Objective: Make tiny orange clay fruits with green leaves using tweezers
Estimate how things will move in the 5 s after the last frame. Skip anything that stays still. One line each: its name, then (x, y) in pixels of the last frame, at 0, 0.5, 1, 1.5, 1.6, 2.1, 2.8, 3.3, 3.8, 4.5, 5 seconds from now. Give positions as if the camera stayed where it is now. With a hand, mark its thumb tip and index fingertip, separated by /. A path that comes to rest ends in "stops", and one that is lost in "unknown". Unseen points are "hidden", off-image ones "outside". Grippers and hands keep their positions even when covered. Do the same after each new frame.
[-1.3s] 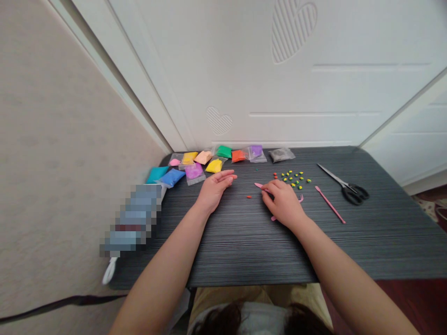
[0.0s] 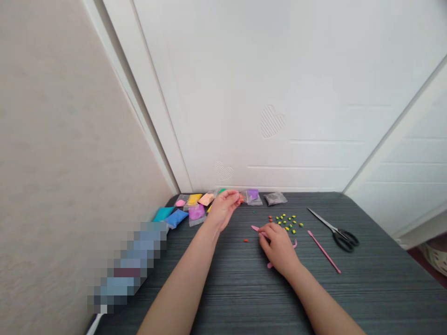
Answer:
small orange clay ball: (237, 196) (218, 172) (165, 167) (214, 171) (225, 175) (242, 189) (251, 192) hidden hidden (261, 201) (259, 204)
left hand: (240, 196)/(238, 194) (214, 169)/(217, 168) (163, 169)/(162, 166) (215, 174)/(214, 163) (225, 179)/(225, 170) (246, 193)/(244, 187) (248, 199)/(256, 189) (252, 199)/(262, 189) (258, 202)/(261, 201) (260, 205)/(268, 198) (264, 207)/(263, 203)
right hand: (264, 235)/(259, 234) (264, 232)/(259, 230) (264, 232)/(260, 230) (274, 208)/(270, 204) (280, 193)/(276, 187) (313, 175)/(312, 165) (310, 181)/(307, 170) (324, 175)/(321, 164) unknown

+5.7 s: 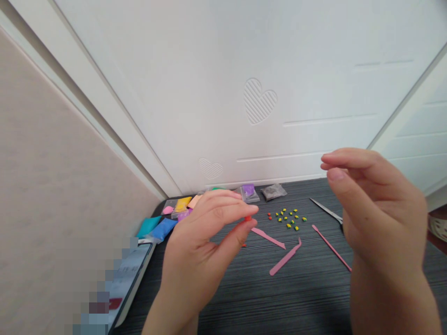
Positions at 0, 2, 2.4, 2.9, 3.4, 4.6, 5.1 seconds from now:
small orange clay ball: (249, 219) hidden (208, 198) (204, 202) (198, 207) (230, 228) (234, 232)
right hand: (329, 176)/(325, 159) (326, 176)/(321, 160) (331, 176)/(326, 159) (329, 177)/(324, 159) (300, 190)/(292, 179) (253, 231)/(250, 228) (266, 221)/(263, 223)

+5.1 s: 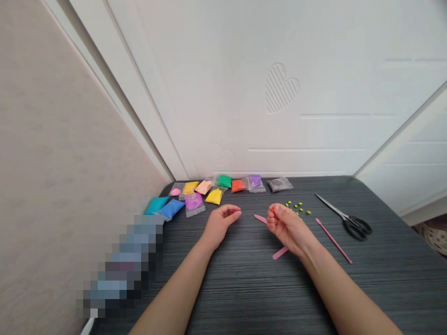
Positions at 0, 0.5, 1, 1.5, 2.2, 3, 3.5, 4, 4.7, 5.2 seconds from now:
small orange clay ball: (242, 215) (245, 219) (248, 224) (248, 223) (253, 233) stops
left hand: (241, 213)/(241, 210) (240, 213)/(240, 211) (251, 226)/(250, 224) (250, 226)/(252, 221) (259, 236)/(258, 234) (224, 212)/(221, 207) (135, 241)/(144, 232) (181, 244)/(185, 235) (231, 211)/(235, 211) (231, 212)/(234, 213)
right hand: (275, 207)/(272, 210) (278, 208)/(274, 202) (279, 206)/(278, 202) (278, 208)/(277, 197) (281, 205)/(281, 197) (277, 204)/(275, 202) (272, 209)/(271, 204) (273, 209)/(270, 204) (264, 215)/(262, 213) (259, 223)/(256, 221)

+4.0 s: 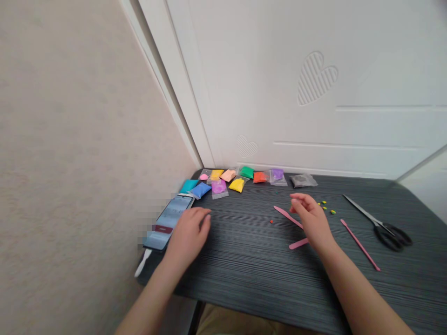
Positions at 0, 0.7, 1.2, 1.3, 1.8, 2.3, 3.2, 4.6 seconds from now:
small orange clay piece: (293, 201) hidden hidden hidden hidden (277, 213) stops
left hand: (208, 217)/(211, 212) (251, 198)/(255, 199) (251, 199)/(254, 201) (251, 199)/(254, 201) (238, 187)/(239, 186) (244, 169)/(236, 173) (250, 168)/(236, 170) unknown
right hand: (293, 200)/(290, 196) (283, 205)/(281, 204) (277, 213)/(274, 211) (276, 214)/(273, 212) (276, 216)/(273, 210) (302, 197)/(293, 196) (302, 197)/(294, 196) (288, 203)/(291, 186)

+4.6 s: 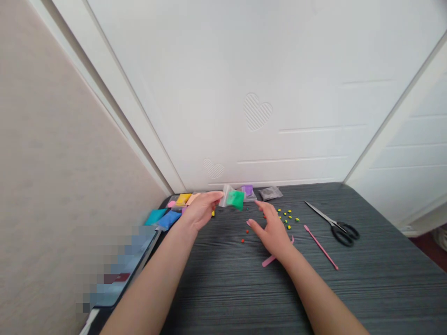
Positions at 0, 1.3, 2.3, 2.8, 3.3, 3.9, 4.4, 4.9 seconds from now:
right hand: (253, 221)/(254, 203) (237, 240)/(231, 221) (237, 240)/(229, 224) (237, 237)/(230, 224) stops

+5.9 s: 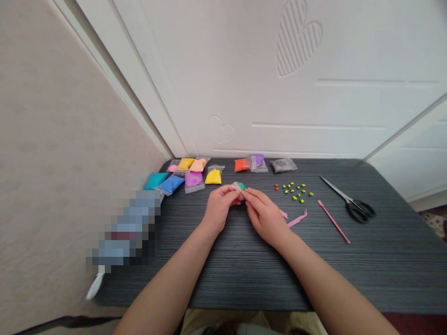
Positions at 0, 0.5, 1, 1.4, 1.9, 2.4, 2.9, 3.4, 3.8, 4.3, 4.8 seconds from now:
bag of green clay: (241, 187) (243, 185) (244, 183) (243, 185) (243, 186) (245, 184) (245, 184) (247, 187) (248, 186) (255, 189) (254, 193)
left hand: (240, 192)/(241, 194) (247, 195)/(249, 197) (248, 200)/(249, 202) (250, 200)/(251, 205) (252, 202)/(252, 209) (251, 202)/(251, 208) (250, 200)/(251, 205) (252, 203)/(255, 208) (253, 204)/(255, 210) (255, 205)/(255, 213) (255, 205)/(253, 182)
right hand: (250, 206)/(239, 193) (254, 201)/(247, 194) (255, 203)/(247, 200) (256, 201)/(249, 199) (256, 202)/(252, 201) (257, 203)/(249, 201) (255, 201)/(248, 199) (257, 202)/(252, 203) (257, 203)/(255, 205) (267, 195)/(266, 198) (265, 192)/(265, 196)

